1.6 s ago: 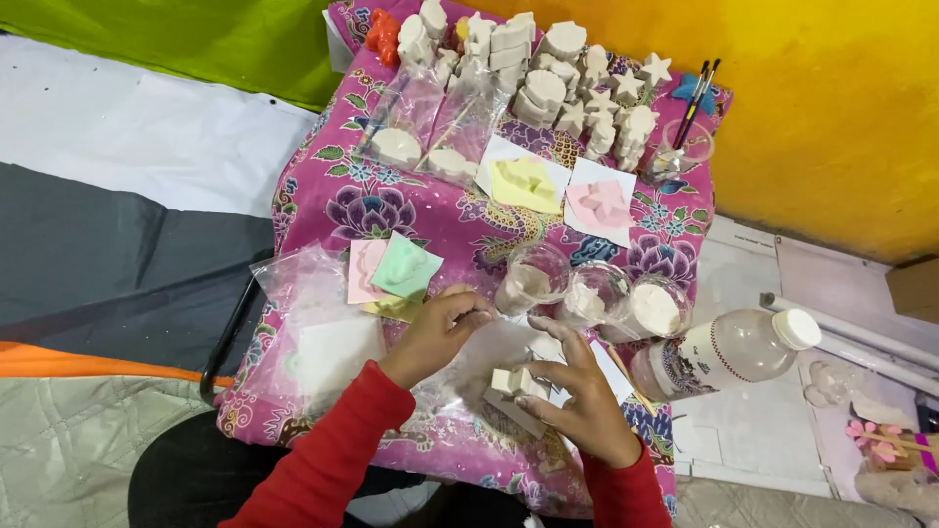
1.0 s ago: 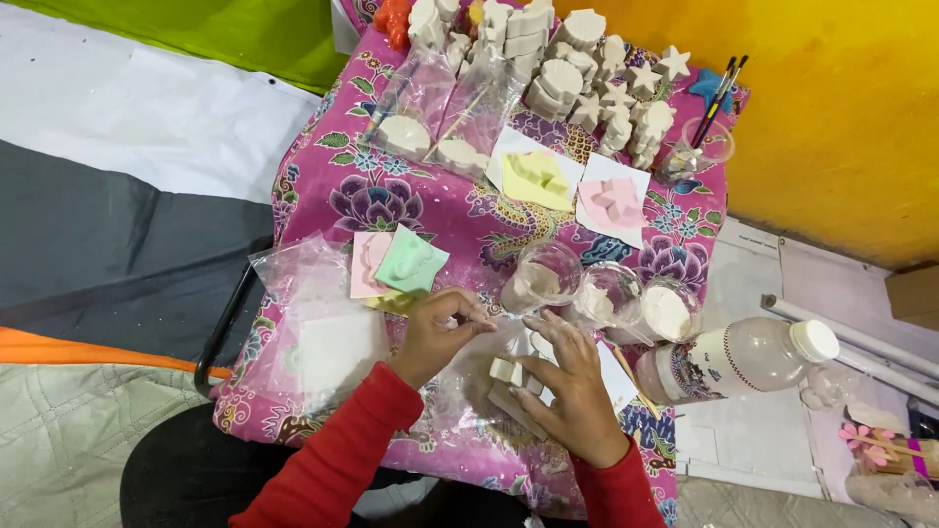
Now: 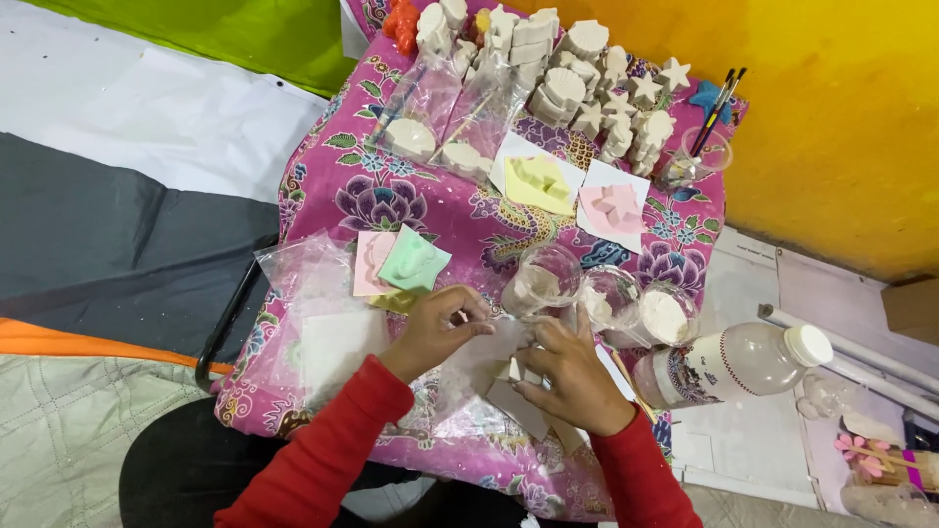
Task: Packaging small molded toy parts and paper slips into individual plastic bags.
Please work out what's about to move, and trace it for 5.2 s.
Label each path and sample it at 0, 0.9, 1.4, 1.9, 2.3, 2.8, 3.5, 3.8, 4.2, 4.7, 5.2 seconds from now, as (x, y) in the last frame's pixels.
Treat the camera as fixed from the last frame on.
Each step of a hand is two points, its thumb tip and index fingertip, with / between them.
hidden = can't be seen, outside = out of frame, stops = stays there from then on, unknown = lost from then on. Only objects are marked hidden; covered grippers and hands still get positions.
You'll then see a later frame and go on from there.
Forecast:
white plaster star: (521, 371) (580, 345) (558, 323) (557, 339) (565, 326) (557, 343) (540, 368) (540, 365) (530, 358) (525, 382) (506, 379)
clear plastic bag: (472, 367) (492, 379) (484, 383) (485, 388) (495, 382) (507, 384) (511, 394) (516, 391) (511, 391) (505, 398) (511, 361)
left hand: (492, 329)/(483, 323) (500, 342)/(502, 337) (511, 351)/(515, 343) (516, 366)/(520, 349) (517, 366)/(514, 358) (515, 360)/(513, 354) (517, 373)/(513, 354) (524, 358)/(529, 352) (509, 322)/(510, 324) (528, 341)/(528, 344) (515, 324)/(520, 321)
right hand: (517, 385)/(522, 369) (585, 370)/(584, 333) (561, 350)/(572, 316) (555, 367)/(563, 329) (568, 349)/(579, 313) (552, 369)/(571, 335) (536, 387)/(551, 355) (547, 380)/(542, 349) (544, 339)/(534, 331) (553, 364)/(544, 361) (555, 353)/(550, 352)

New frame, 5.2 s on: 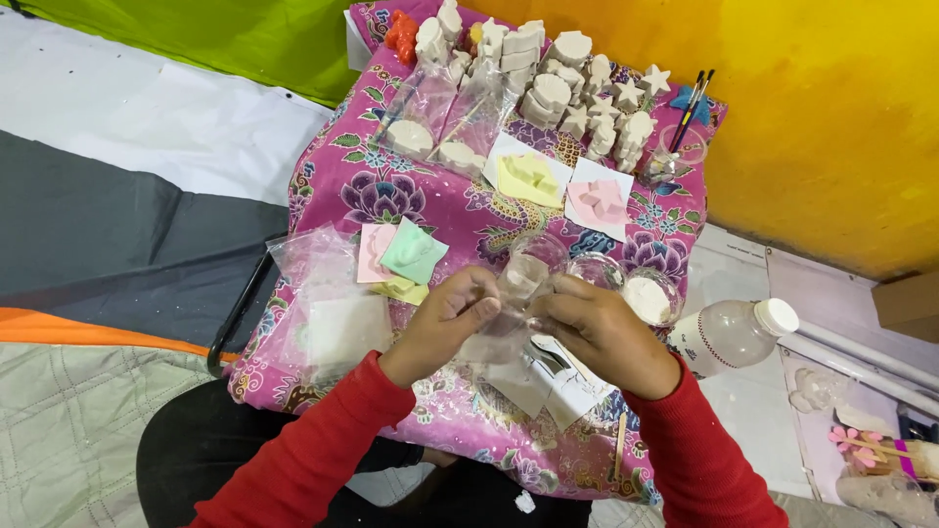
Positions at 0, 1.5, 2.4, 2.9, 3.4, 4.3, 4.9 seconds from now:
white plaster star: (491, 346) (468, 321) (455, 326) (463, 320) (460, 326) (458, 275) (473, 271)
clear plastic bag: (496, 330) (518, 299) (505, 311) (506, 300) (499, 302) (506, 255) (515, 254)
left hand: (499, 296)/(504, 294) (460, 314)/(452, 298) (452, 330)/(447, 304) (422, 308)/(445, 298) (408, 303)/(445, 299) (442, 271)/(452, 269) (447, 248)/(480, 253)
right hand: (536, 321)/(532, 321) (605, 275)/(603, 251) (568, 301)/(565, 297) (562, 289)/(565, 287) (553, 292)/(557, 290) (686, 160)/(688, 153) (689, 158)/(703, 160)

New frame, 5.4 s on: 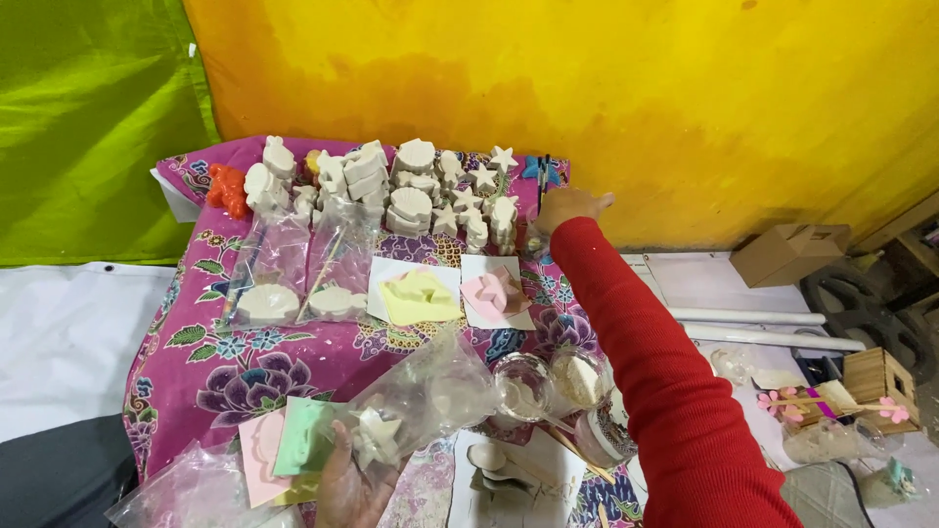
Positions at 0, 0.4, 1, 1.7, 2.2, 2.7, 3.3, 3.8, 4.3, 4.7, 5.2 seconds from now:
clear plastic bag: (420, 396) (420, 397) (416, 394) (423, 399) (423, 404) (401, 410) (408, 428) (406, 422) (405, 410) (403, 390) (417, 396)
small green paint tube: hidden hidden hidden (473, 385) (419, 423) (381, 409) (382, 415) (383, 422) (349, 428) (323, 433) (334, 435)
left hand: (334, 426)/(376, 410) (334, 425)/(373, 407) (332, 429)/(369, 409) (326, 425)/(370, 401) (328, 423)/(381, 408) (329, 421)/(378, 413) (334, 423)/(378, 416) (331, 428)/(375, 419) (333, 424)/(377, 407) (316, 429)/(356, 403) (358, 447)/(364, 429)
right hand: (550, 221)/(562, 224) (550, 219)/(560, 222) (547, 196)/(575, 202) (487, 395)/(485, 361) (426, 433)/(432, 408) (417, 369)/(414, 383) (390, 444)/(375, 428) (403, 433)/(394, 421) (406, 391)/(388, 387) (465, 298)/(450, 282) (583, 184)/(577, 178)

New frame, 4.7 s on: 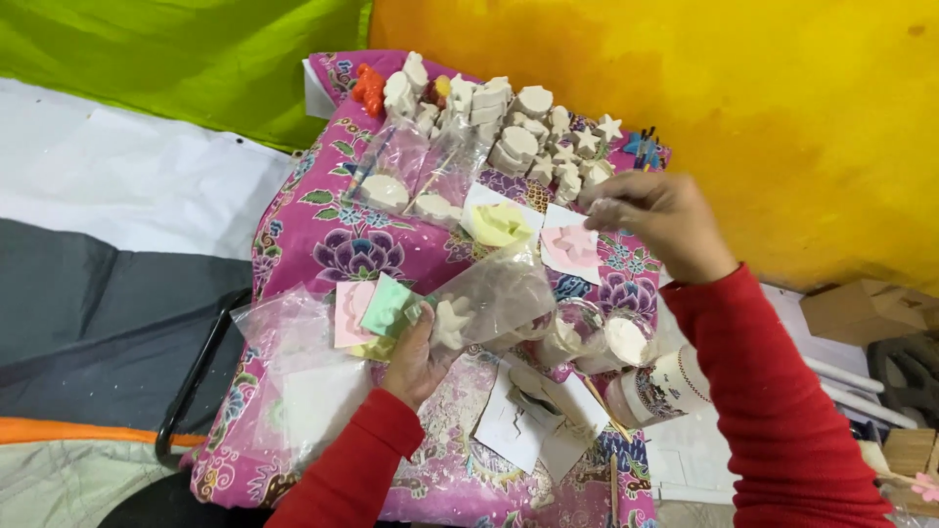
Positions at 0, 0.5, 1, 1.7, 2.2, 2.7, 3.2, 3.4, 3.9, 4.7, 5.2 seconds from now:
white plaster star: (450, 323) (457, 331) (461, 324) (458, 319) (455, 316) (458, 320) (465, 323) (469, 327) (475, 331) (447, 311) (404, 176)
clear plastic bag: (490, 298) (501, 307) (500, 302) (501, 294) (487, 302) (503, 301) (513, 308) (520, 315) (516, 317) (482, 279) (423, 137)
small green paint tube: (417, 311) (422, 317) (435, 308) (429, 308) (426, 303) (431, 303) (438, 303) (443, 306) (451, 309) (418, 303) (374, 184)
red-handled paintbrush: hidden hidden hidden (682, 136) (611, 245) (670, 234) (581, 264) (529, 278) (503, 293) (464, 263) (393, 137)
left hand: (415, 303)/(446, 298) (444, 329)/(449, 319) (452, 319)/(458, 307) (453, 326)/(452, 310) (445, 325)/(447, 302) (449, 329)/(453, 301) (458, 327)/(458, 301) (462, 333)/(461, 305) (468, 338)/(468, 310) (452, 318)/(451, 284) (432, 303)/(433, 279)
right hand: (598, 209)/(588, 194) (706, 161)/(701, 155) (655, 166)/(659, 165) (738, 111)/(740, 118) (665, 222)/(661, 217) (740, 216)/(739, 217) (614, 255)/(619, 243) (571, 269)/(579, 254) (547, 285)/(548, 270) (482, 296)/(488, 276) (432, 131)/(436, 135)

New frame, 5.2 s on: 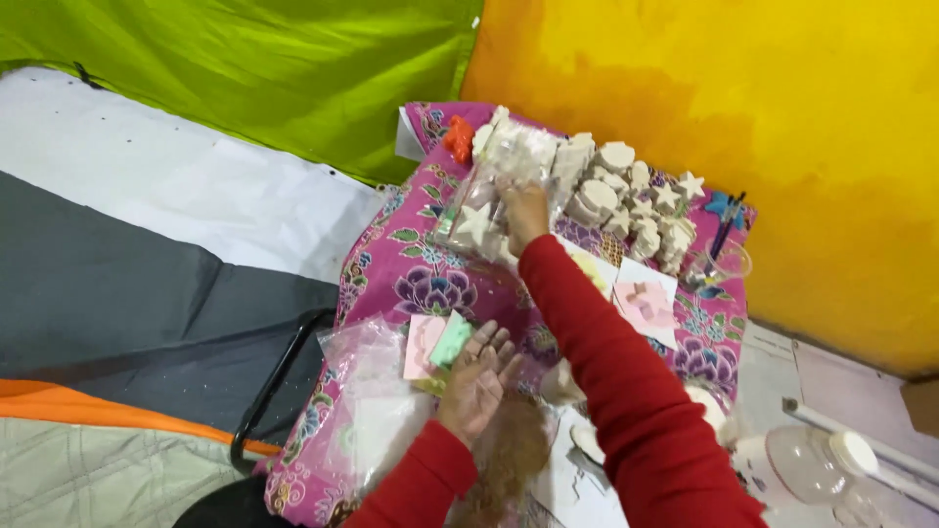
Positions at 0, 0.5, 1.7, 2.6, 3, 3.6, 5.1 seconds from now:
clear plastic bag: (496, 188) (488, 193) (470, 200) stops
red-handled paintbrush: (467, 185) (460, 187) hidden (447, 194) stops
clear plastic bag: hidden hidden (531, 486) (513, 470) (521, 448) (531, 438) hidden
left hand: (490, 349)/(492, 324) (500, 352)/(503, 327) (550, 434)/(558, 415) (521, 408)/(522, 406) (524, 401)/(515, 406) (525, 402)/(531, 398) (542, 416)/(523, 419)
right hand: (504, 182)/(508, 186) (490, 184)/(487, 187) (584, 484)/(585, 467) (644, 486)/(633, 473) (597, 355)/(584, 342) (622, 187)/(611, 181) (601, 167)/(603, 133)

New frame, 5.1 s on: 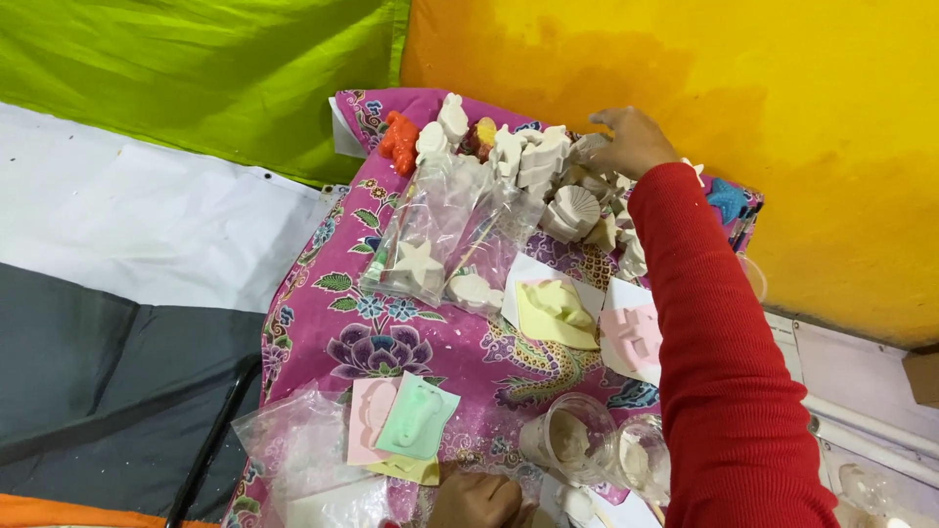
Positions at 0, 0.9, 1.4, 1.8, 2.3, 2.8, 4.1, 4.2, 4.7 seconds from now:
clear plastic bag: hidden (536, 500) (534, 499) (542, 500) (541, 493) (539, 497) hidden hidden outside
flat white plaster figure: (546, 145) (546, 145) (546, 145) (546, 145) (546, 145) (546, 145) (547, 136) (546, 133) (565, 156)
left hand: (530, 496)/(507, 502) (535, 496)/(511, 504) (536, 498)/(512, 503) (538, 500)/(512, 505) (532, 493)/(510, 495) (525, 495)/(508, 503) (521, 499)/(511, 500) (519, 499)/(513, 498) (505, 486)/(507, 449)
right hand: (593, 169)/(595, 123) (519, 150)/(503, 136) (461, 246)/(418, 227) (435, 227)/(436, 236) (456, 234)/(453, 243) (554, 110)/(546, 103) (564, 168)/(534, 132) (566, 161)/(538, 135) (588, 175)/(586, 145)

